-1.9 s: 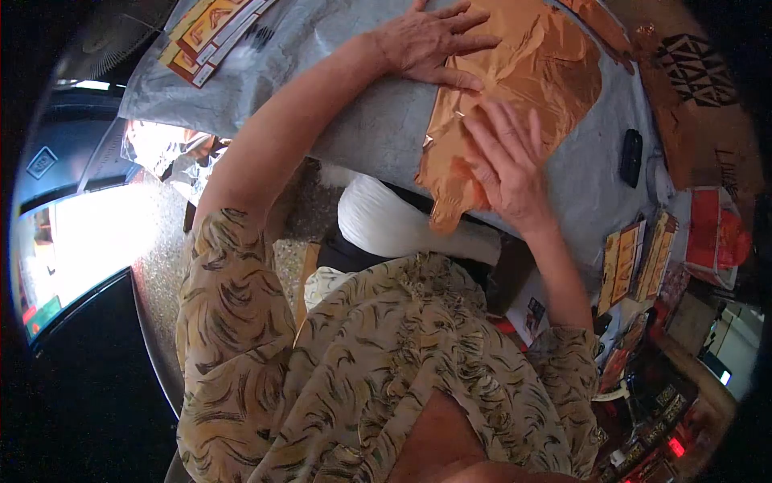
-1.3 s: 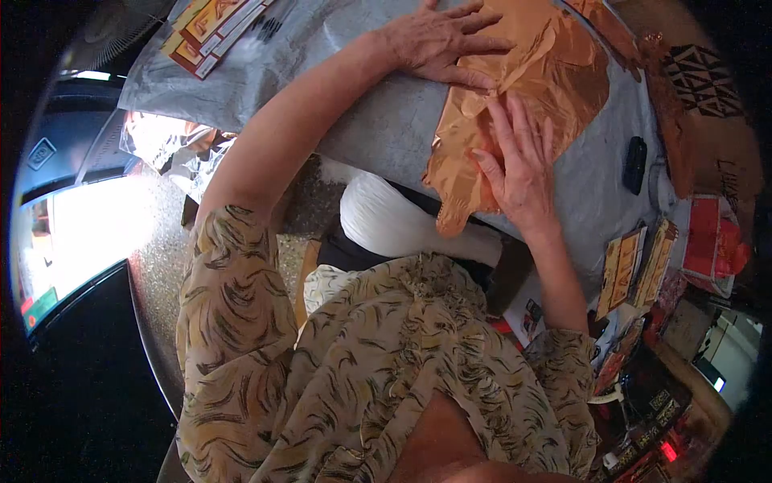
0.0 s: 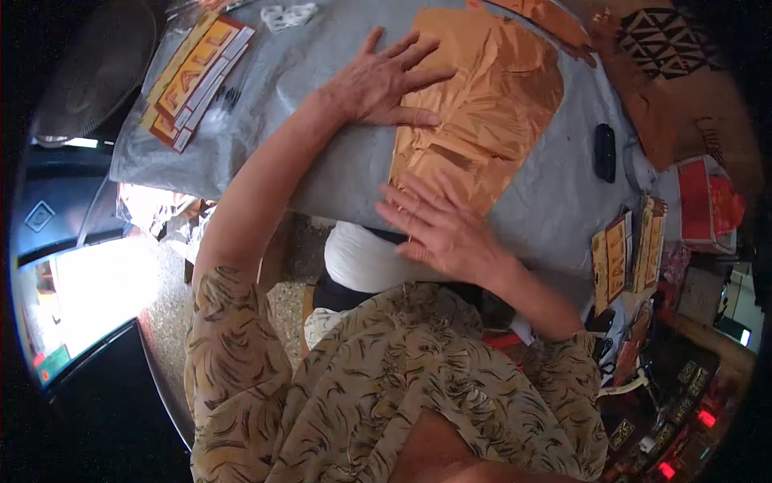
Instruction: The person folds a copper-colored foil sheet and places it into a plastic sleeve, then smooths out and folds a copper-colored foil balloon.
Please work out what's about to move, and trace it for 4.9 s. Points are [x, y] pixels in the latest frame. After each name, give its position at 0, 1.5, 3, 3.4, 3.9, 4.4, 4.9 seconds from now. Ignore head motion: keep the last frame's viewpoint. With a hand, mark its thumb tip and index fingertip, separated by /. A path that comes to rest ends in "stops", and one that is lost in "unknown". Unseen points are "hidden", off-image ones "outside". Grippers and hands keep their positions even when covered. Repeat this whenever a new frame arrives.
right hand: [403, 244]/[385, 198] [441, 197]/[441, 143] [445, 151]/[471, 107] [408, 198]/[398, 149] [462, 126]/[463, 85] [465, 111]/[470, 77] [465, 109]/[470, 77]

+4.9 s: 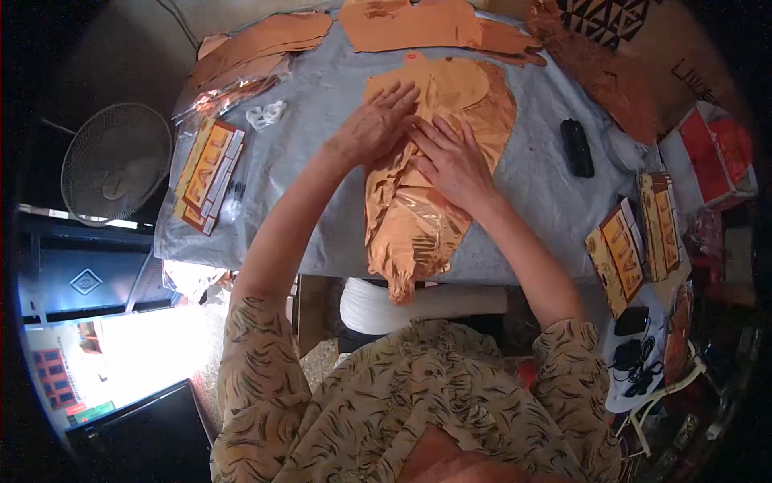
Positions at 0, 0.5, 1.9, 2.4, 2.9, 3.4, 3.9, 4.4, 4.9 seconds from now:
left hand: [406, 121]/[413, 89] [428, 131]/[423, 94] [420, 136]/[422, 108] [420, 132]/[424, 96] [421, 132]/[419, 94] [421, 132]/[415, 100] [422, 133]/[416, 98] [372, 88]/[364, 57] [420, 135]/[426, 114]
right hand: [417, 159]/[414, 128] [422, 155]/[422, 138] [410, 52]/[411, 60] [451, 131]/[446, 102] [446, 131]/[437, 102] stops

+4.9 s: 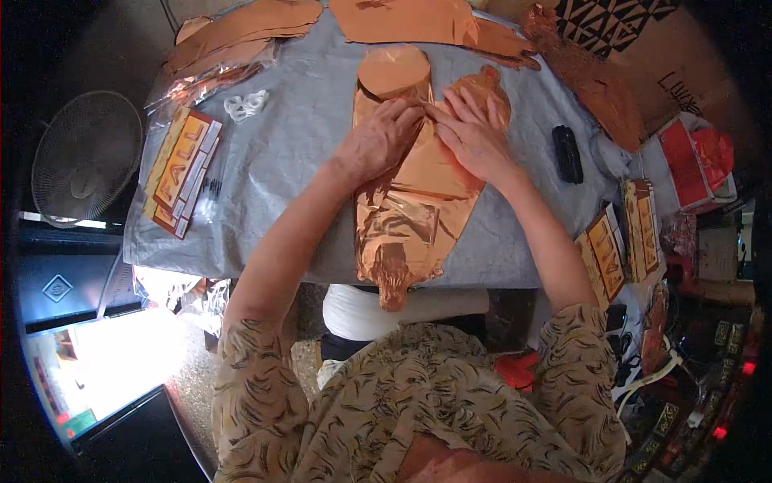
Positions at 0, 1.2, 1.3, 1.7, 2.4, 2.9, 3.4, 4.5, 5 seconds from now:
right hand: [442, 128]/[431, 106] [422, 84]/[420, 55] [427, 82]/[425, 54] [433, 98]/[426, 73] [430, 107]/[419, 82] [425, 71]/[434, 34] [431, 117]/[450, 69] [488, 144]/[508, 146] [478, 121]/[491, 125]

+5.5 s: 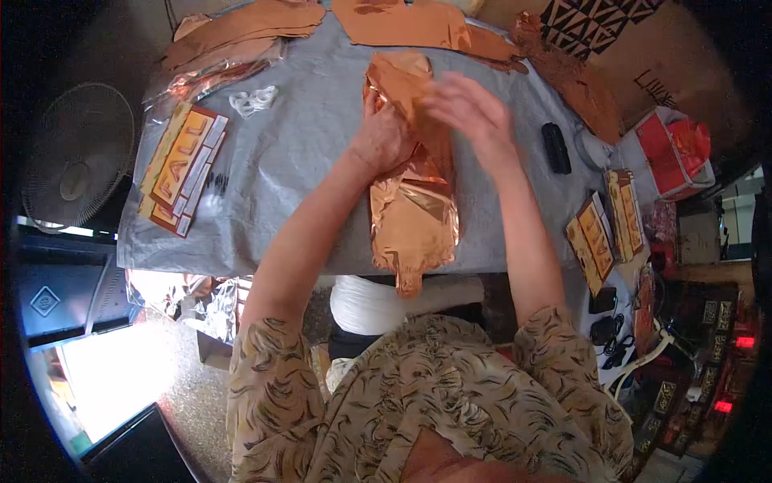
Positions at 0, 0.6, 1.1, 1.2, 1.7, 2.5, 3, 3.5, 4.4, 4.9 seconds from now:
left hand: [415, 135]/[417, 118] [412, 137]/[424, 106] [408, 130]/[422, 103] [402, 132]/[413, 110] [399, 66]/[405, 50] [445, 105]/[431, 83] [447, 103]/[430, 83] [444, 101]/[429, 83] [441, 102]/[430, 85] [446, 101]/[433, 79]
right hand: [453, 103]/[441, 86] [438, 139]/[445, 111] [428, 141]/[436, 112] [426, 141]/[434, 113] [424, 144]/[434, 113] [393, 190]/[395, 150] [378, 270]/[392, 218] [375, 259]/[401, 203] [374, 229]/[397, 191] [375, 219]/[403, 181]

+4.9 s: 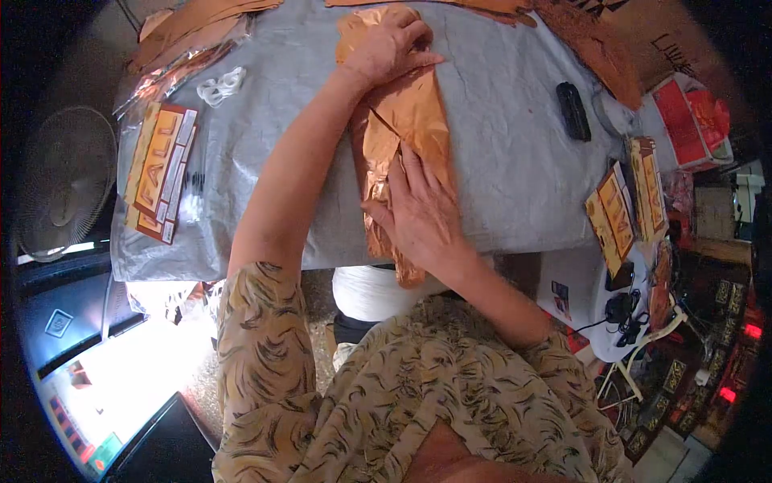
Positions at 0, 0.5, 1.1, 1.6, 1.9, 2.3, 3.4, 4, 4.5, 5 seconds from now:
left hand: [441, 59]/[423, 35] [440, 58]/[421, 36] [439, 59]/[426, 39] [441, 63]/[427, 40] [439, 62]/[426, 24] [422, 27]/[411, 2] [350, 24]/[354, 31] [362, 25]/[362, 19] [395, 48]/[411, 16] [415, 72]/[434, 42]
right hand: [364, 205]/[395, 157] [366, 206]/[398, 154] [401, 191]/[408, 144] [378, 125]/[406, 78] [371, 133]/[391, 83] [370, 135]/[387, 84] [395, 119]/[413, 73] [401, 126]/[394, 77] [376, 133]/[378, 93] [364, 148]/[358, 103]

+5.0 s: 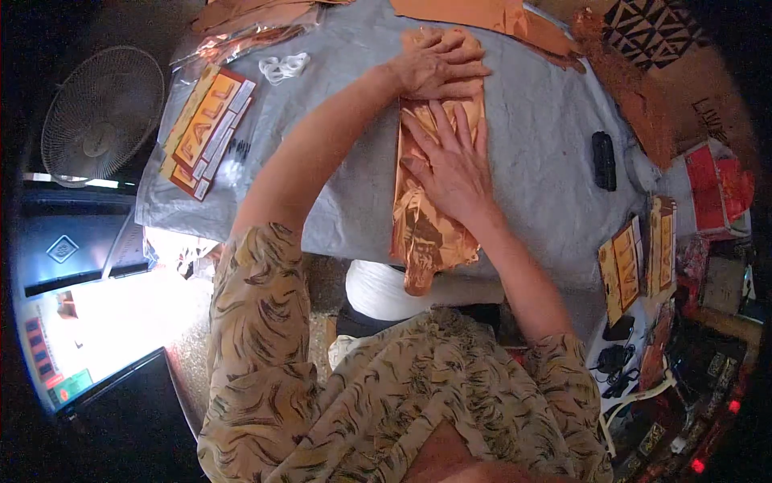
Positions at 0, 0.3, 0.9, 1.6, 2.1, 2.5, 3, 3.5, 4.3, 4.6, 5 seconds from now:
left hand: [466, 95]/[489, 71] [460, 88]/[485, 69] [411, 104]/[424, 59] [422, 101]/[440, 54] [420, 104]/[434, 61] [466, 93]/[489, 68] unknown
right hand: [407, 156]/[410, 113] [405, 160]/[405, 118] [405, 158]/[416, 107] [406, 155]/[433, 101] [408, 156]/[431, 109] [405, 157]/[426, 110] [404, 167]/[403, 125] [422, 276]/[393, 248] [496, 148]/[456, 138] stops

